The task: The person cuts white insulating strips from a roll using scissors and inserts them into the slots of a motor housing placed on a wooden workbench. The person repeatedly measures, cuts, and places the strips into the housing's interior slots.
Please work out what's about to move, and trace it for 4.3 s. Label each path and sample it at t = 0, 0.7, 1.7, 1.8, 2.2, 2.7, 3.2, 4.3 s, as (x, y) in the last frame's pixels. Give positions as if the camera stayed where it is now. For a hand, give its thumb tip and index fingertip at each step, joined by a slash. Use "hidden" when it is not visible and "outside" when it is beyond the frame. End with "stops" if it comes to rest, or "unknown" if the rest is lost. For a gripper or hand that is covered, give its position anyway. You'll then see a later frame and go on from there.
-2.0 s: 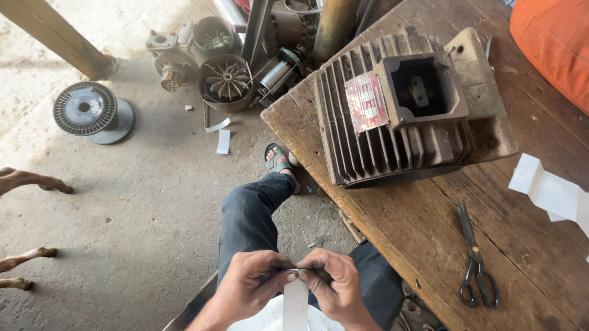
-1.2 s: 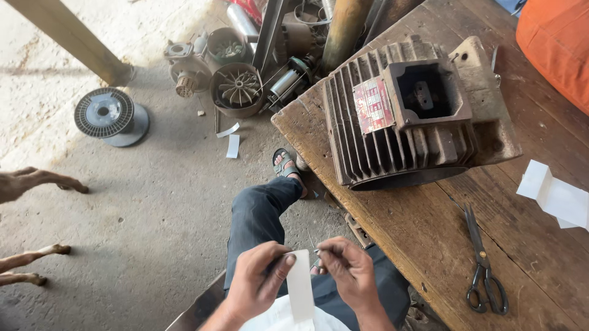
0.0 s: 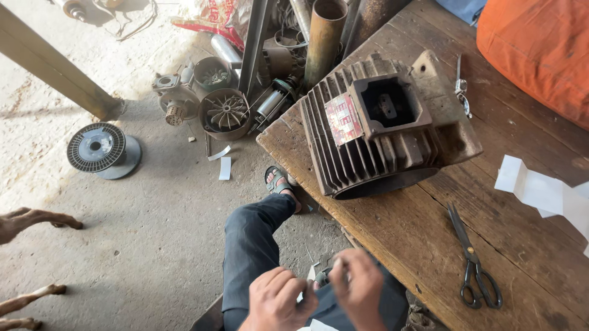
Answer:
short white insulating strip: (308, 280) (299, 284) (367, 181) (366, 182) hidden hidden hidden hidden
left hand: (309, 285)/(300, 290) (286, 277)/(287, 276) (261, 274)/(265, 270) stops
right hand: (336, 262)/(336, 258) (300, 298)/(300, 270) (361, 188)/(364, 181) (360, 183)/(362, 175) (358, 172)/(358, 169) (355, 162)/(356, 162) (356, 171)/(362, 167) (356, 179)/(363, 170)

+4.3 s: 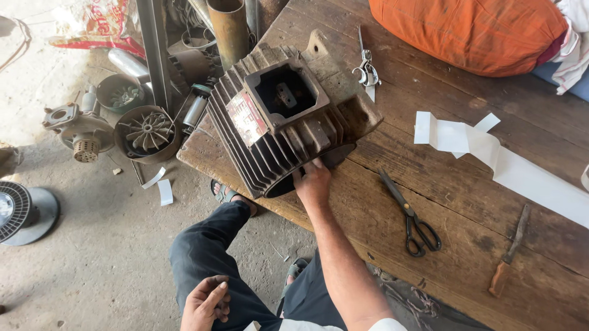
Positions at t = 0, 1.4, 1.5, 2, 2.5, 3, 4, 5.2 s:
finned metal motor housing: (287, 120) (290, 114) (299, 107) (270, 95) (219, 93) (211, 97) (251, 102) (295, 116)
left hand: (223, 284)/(226, 281) (216, 188)/(217, 177) (215, 194)/(217, 184) (221, 165)/(225, 161) (244, 127)/(249, 130) (253, 138)/(253, 129) (208, 138)/(220, 133) (238, 267)/(246, 255)
right hand: (293, 167)/(297, 156) (306, 130)/(307, 131) (315, 117)/(315, 119) (321, 105)/(320, 106) (320, 108)/(318, 109) (317, 110)/(315, 111) (304, 123)/(301, 123) (369, 131)/(382, 110)

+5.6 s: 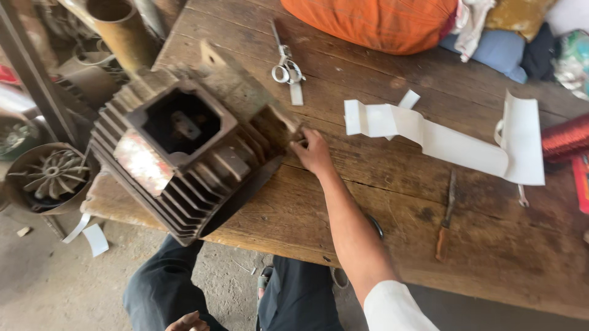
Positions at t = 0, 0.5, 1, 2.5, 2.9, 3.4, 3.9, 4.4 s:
long creased white insulation sheet: (428, 136) (428, 136) (421, 129) hidden (222, 207) stops
left hand: (180, 314)/(198, 301) (209, 308)/(225, 290) (223, 319)/(221, 308) outside/(192, 329) outside outside outside outside
right hand: (294, 145)/(300, 138) (356, 149)/(380, 130) (337, 134)/(359, 107) (220, 313)/(212, 305) outside/(196, 326) outside/(199, 327) outside/(212, 327) (211, 322)/(215, 315)

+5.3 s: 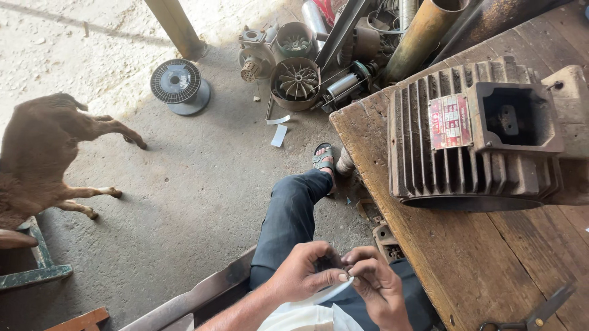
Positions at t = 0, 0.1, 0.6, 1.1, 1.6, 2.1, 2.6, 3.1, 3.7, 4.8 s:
short white insulating strip: (324, 293) (324, 290) (338, 291) (345, 258) (353, 266) (337, 295) (334, 298) (334, 294) (334, 292) (326, 280)
left hand: (346, 279)/(337, 272) (343, 279)/(335, 273) (348, 284)/(335, 282) (343, 264)/(340, 258) (342, 288)/(347, 261) (333, 261)/(338, 256) (334, 265)/(338, 262) (336, 267)/(337, 260) (336, 268)/(334, 261) (324, 261)/(322, 266)
right hand: (352, 279)/(350, 277) (352, 276)/(351, 278) (351, 279)/(350, 273) (364, 257)/(363, 258) (356, 246)/(362, 233) (340, 265)/(339, 255) (344, 268)/(344, 260) (342, 267)/(343, 260) (339, 265)/(341, 264) (350, 268)/(347, 261)

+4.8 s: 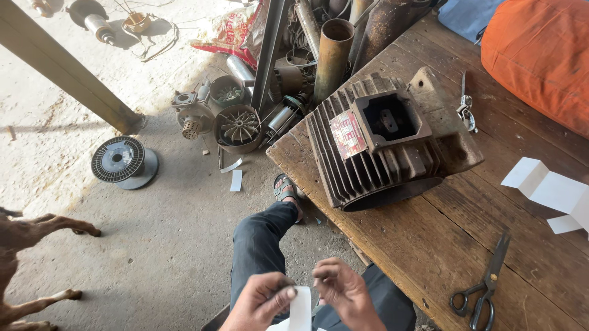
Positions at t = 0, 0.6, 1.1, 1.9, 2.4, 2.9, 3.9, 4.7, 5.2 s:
short white insulating strip: (300, 309) (308, 311) (314, 312) (320, 296) (312, 291) (363, 190) (333, 306) (295, 286) (287, 296)
wooden-handled knife: hidden hidden hidden outside outside outside outside outside (384, 218)
left hand: (293, 291)/(293, 297) (304, 317)/(297, 312) (310, 306)/(299, 306) (307, 292)/(306, 289) (297, 283)/(300, 280) (277, 284)/(277, 280) (319, 305)/(319, 305) (284, 283)/(284, 290) (277, 290)/(277, 298)
right hand: (319, 287)/(315, 282) (309, 316)/(308, 308) (318, 300)/(322, 300) (323, 294)/(320, 282) (317, 302)/(322, 278) (356, 192)/(363, 184) (461, 290)/(477, 288) outside (389, 233)/(394, 217)

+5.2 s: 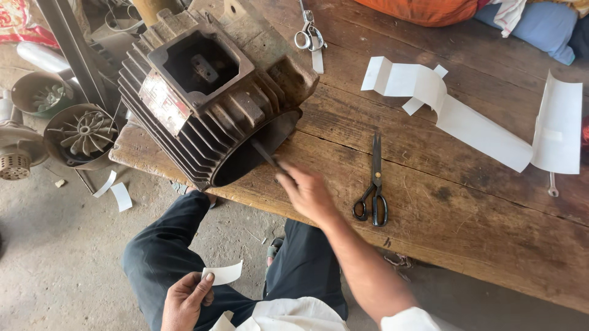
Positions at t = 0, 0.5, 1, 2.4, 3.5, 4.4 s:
finned metal motor housing: (210, 94) (210, 94) (210, 94) (210, 94) (213, 87) (220, 83)
short white insulating strip: (223, 274) (224, 270) (224, 270) (173, 159) (176, 110) (182, 107)
wooden-handled knife: (273, 163) (263, 149) (261, 152) hidden hidden hidden
left hand: (209, 275)/(214, 281) (210, 273)/(215, 277) (211, 271)/(216, 275) (154, 174)/(159, 169) (176, 110)/(178, 115) (180, 112)/(179, 114)
right hand: (282, 174)/(281, 158) (264, 153)/(264, 144) (262, 155)/(262, 147) (234, 134)/(236, 132) (227, 127)/(232, 125) (225, 119)/(223, 114)

